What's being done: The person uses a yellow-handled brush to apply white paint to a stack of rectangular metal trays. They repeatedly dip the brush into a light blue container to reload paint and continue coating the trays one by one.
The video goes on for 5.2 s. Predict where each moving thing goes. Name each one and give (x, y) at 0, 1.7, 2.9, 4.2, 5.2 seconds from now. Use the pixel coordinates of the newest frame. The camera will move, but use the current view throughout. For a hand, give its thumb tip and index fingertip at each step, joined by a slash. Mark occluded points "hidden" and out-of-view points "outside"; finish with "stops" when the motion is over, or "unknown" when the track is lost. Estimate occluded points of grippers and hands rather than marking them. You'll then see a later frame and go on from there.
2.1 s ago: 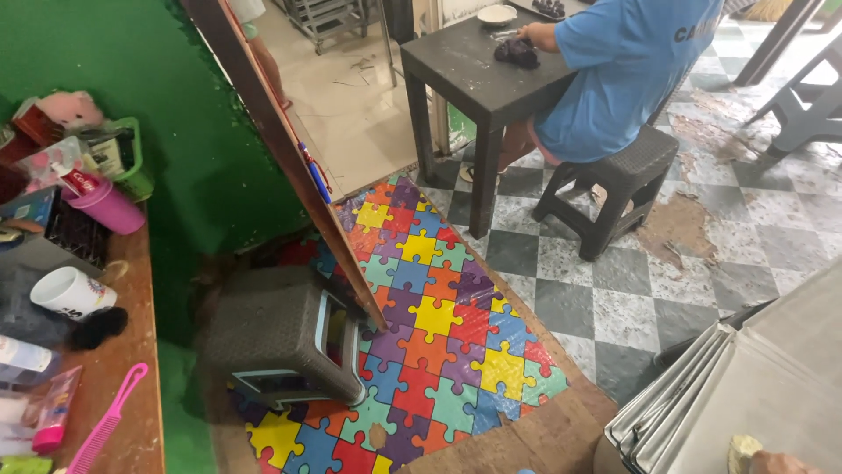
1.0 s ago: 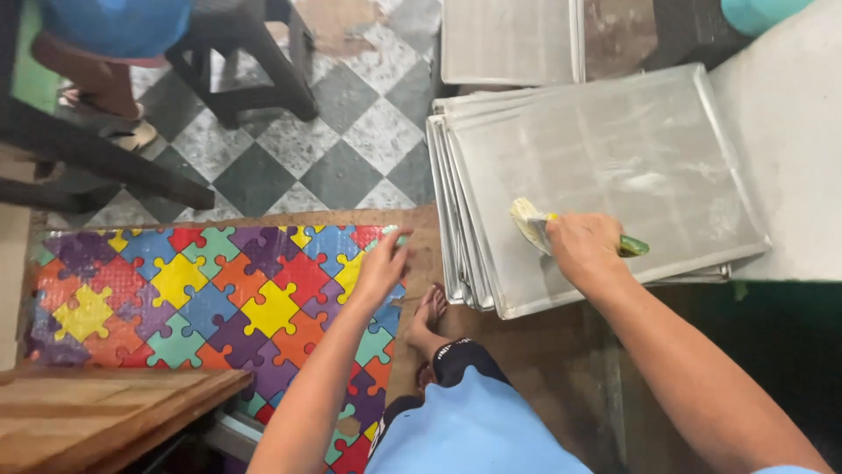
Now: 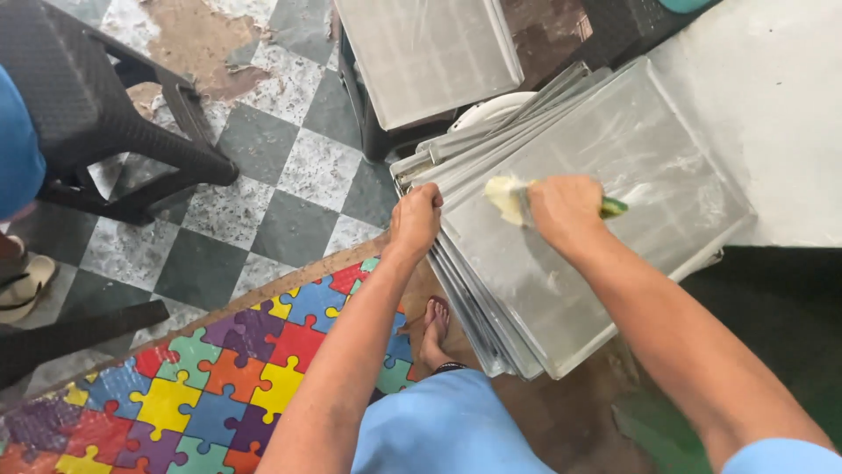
yellow-handled paint brush: (529, 201) hidden (510, 232) (679, 277) (551, 165)
rectangular metal tray: (599, 217) (477, 217) (579, 202) (590, 201) (609, 197)
left hand: (436, 210)/(437, 207) (379, 245)/(383, 238) (438, 204)/(436, 205) (440, 204)/(441, 201) (441, 199)/(442, 198)

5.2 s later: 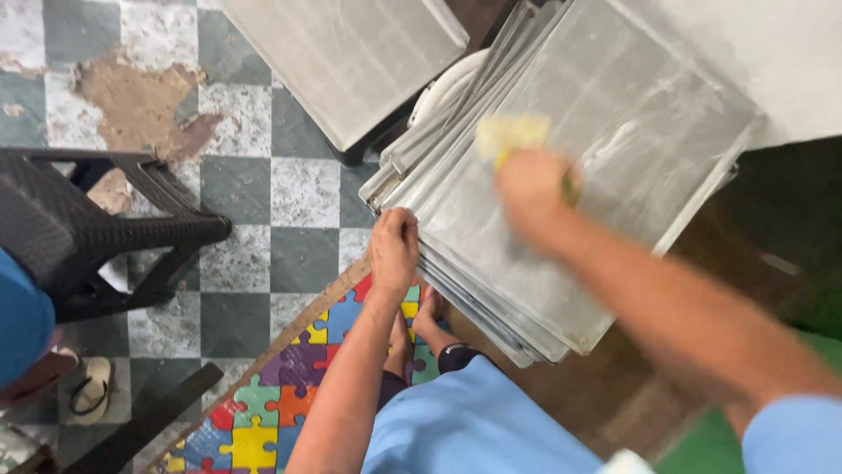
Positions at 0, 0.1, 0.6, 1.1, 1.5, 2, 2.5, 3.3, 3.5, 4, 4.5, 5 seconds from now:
yellow-handled paint brush: (516, 151) (484, 223) (620, 137) (637, 304) (715, 321) (689, 244) (655, 241) outside outside outside (645, 155) (685, 101)
rectangular metal tray: (588, 169) (592, 174) (586, 170) (590, 170) (622, 202) (411, 93) (316, 2) (324, 3) stops
rectangular metal tray: hidden hidden hidden hidden (589, 157) (589, 157) (589, 157) (589, 157) (589, 157) (589, 157) (589, 157) (571, 175)
left hand: (412, 226)/(412, 226) (412, 226)/(412, 226) (411, 223)/(410, 222) (444, 199)/(434, 193) (506, 216)/(507, 235) (248, 179)/(281, 180) (314, 81)/(313, 80) outside outside outside (449, 131)/(444, 113) (452, 192)/(443, 177)
right hand: (518, 176)/(524, 180) (491, 241)/(497, 242) (621, 169)/(623, 176) (625, 323)/(627, 337) (699, 344)/(685, 361) (676, 270)/(634, 279) (628, 247)/(607, 262) outside outside outside (663, 168)/(684, 166) (681, 138)/(686, 143)

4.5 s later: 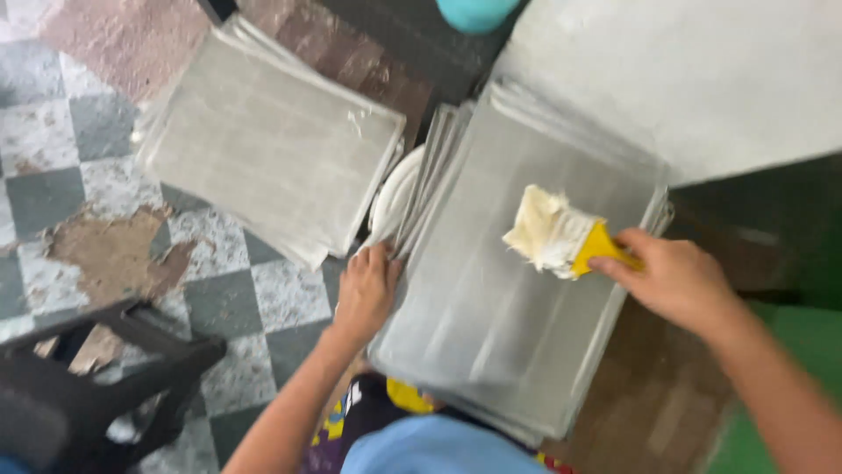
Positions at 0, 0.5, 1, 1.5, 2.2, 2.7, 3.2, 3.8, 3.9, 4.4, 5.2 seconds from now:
yellow-handled paint brush: (579, 245) (603, 174) (517, 173) (463, 209) (556, 222) (543, 379) (600, 273) (600, 171) (537, 145) (636, 194) (537, 301)
rectangular metal tray: (516, 270) (531, 258) (516, 266) (509, 259) (521, 259) (525, 262) (527, 255) (502, 259) (502, 255) (504, 252) (520, 264)
left hand: (399, 256)/(390, 239) (417, 304)/(406, 292) (407, 300)/(401, 308) (400, 297)/(396, 310) (411, 302)/(399, 314) (411, 300)/(402, 311) (413, 298)/(403, 308) (410, 300)/(402, 307) (407, 300)/(394, 310) (407, 301)/(394, 312) (401, 287)/(404, 282)
right hand: (596, 261)/(616, 246) (611, 206)/(616, 210) (537, 168)/(540, 179) (488, 221)/(493, 232) (573, 240)/(585, 244) (584, 382)/(582, 383) (619, 302)/(621, 302) (610, 178)/(612, 180) (546, 158)/(548, 148) (644, 194)/(654, 185) (577, 339)/(569, 322)

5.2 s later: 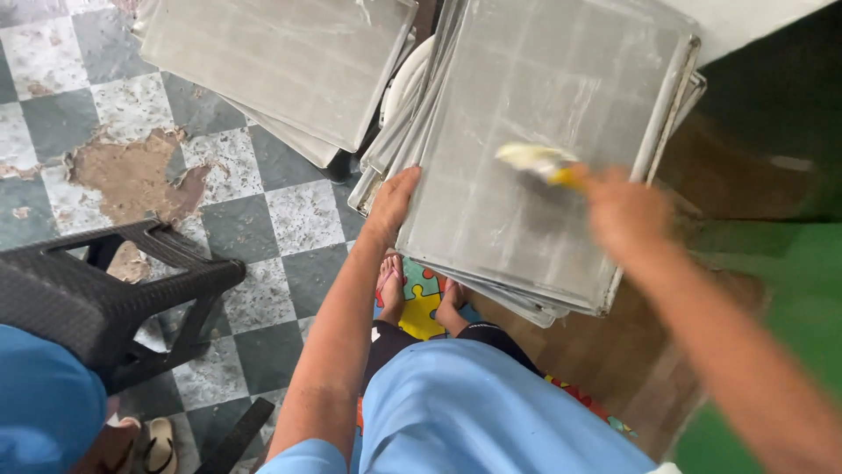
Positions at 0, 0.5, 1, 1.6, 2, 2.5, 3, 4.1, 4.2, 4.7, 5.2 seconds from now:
yellow-handled paint brush: (559, 170) (470, 229) (456, 227) (639, 168) (623, 262) (645, 248) (546, 104) (587, 212) (616, 132) (631, 200) (646, 181)
rectangular metal tray: (542, 138) (541, 139) (538, 140) (525, 141) (533, 145) (539, 141) (537, 149) (534, 133) (530, 130) (535, 149) (374, 190)
left hand: (418, 168)/(421, 170) (388, 162)/(415, 185) (381, 161)/(419, 184) (417, 178)/(416, 189) (424, 177)/(423, 192) (426, 175)/(425, 189) (424, 177)/(422, 193) (422, 176)/(425, 184) (418, 177)/(421, 185) (423, 182)/(440, 210) (276, 283)/(293, 275)
right hand: (600, 204)/(593, 191) (501, 253)/(479, 235) (473, 245)/(467, 234) (655, 192)/(656, 192) (649, 275)/(647, 280) (666, 273)/(660, 265) (561, 124)/(560, 117) (623, 225)/(616, 229) (641, 147)/(643, 164) (643, 226)/(639, 200) (656, 217)/(662, 188)

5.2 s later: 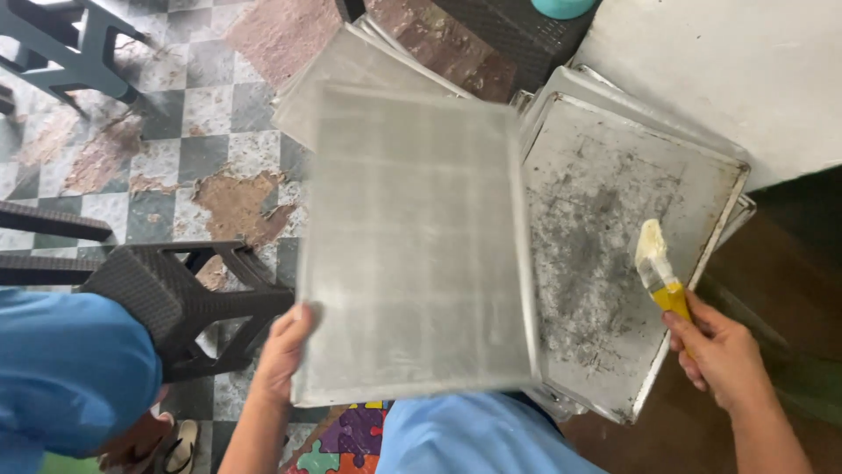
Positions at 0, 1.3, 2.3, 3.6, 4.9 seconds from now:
yellow-handled paint brush: (664, 283) (634, 15) outside (636, 320) hidden
rectangular metal tray: (414, 248) (354, 111) stops
dark-stained metal tray: (612, 250) (612, 250) (612, 250) (590, 227) (366, 164)
light blue plastic pitcher: (563, 7) outside outside hidden outside
left hand: (312, 307)/(327, 304) outside outside (472, 262)/(465, 263) (290, 278)/(290, 255)
right hand: (670, 320)/(682, 293) (634, 52)/(649, 48) outside (659, 357)/(666, 343) unknown

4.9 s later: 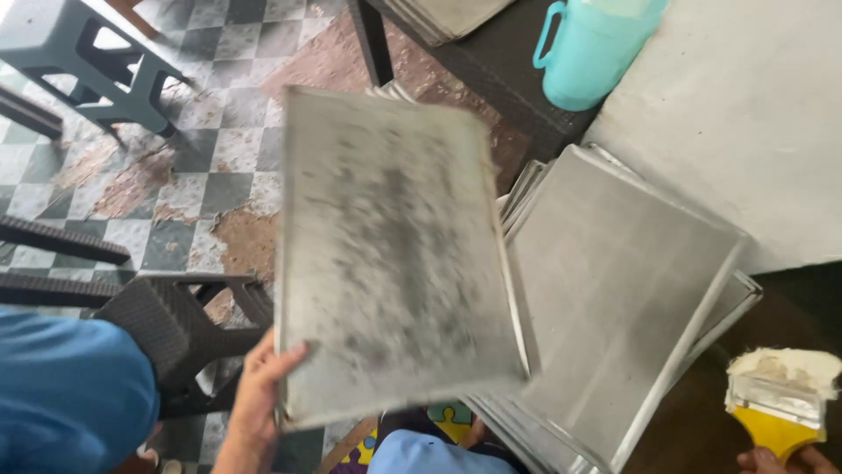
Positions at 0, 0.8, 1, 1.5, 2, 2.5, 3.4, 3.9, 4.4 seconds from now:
yellow-handled paint brush: hidden hidden (677, 415) (671, 390) (582, 378) (559, 333) (542, 230) (548, 395) (659, 256)
dark-stained metal tray: (395, 253) (415, 1) (429, 24) hidden hidden hidden hidden hidden hidden
rectangular metal tray: (616, 296) (616, 296) (616, 296) (595, 293) (594, 304) (587, 290) (589, 296) (586, 294) (580, 292)
left hand: (309, 346)/(309, 321) (393, 46)/(379, 37) (430, 183)/(442, 177) (478, 313)/(466, 305) (483, 316)/(478, 318) (475, 308)/(466, 322) (472, 309)/(459, 322) (475, 317)/(468, 324) (484, 321)/(467, 320)

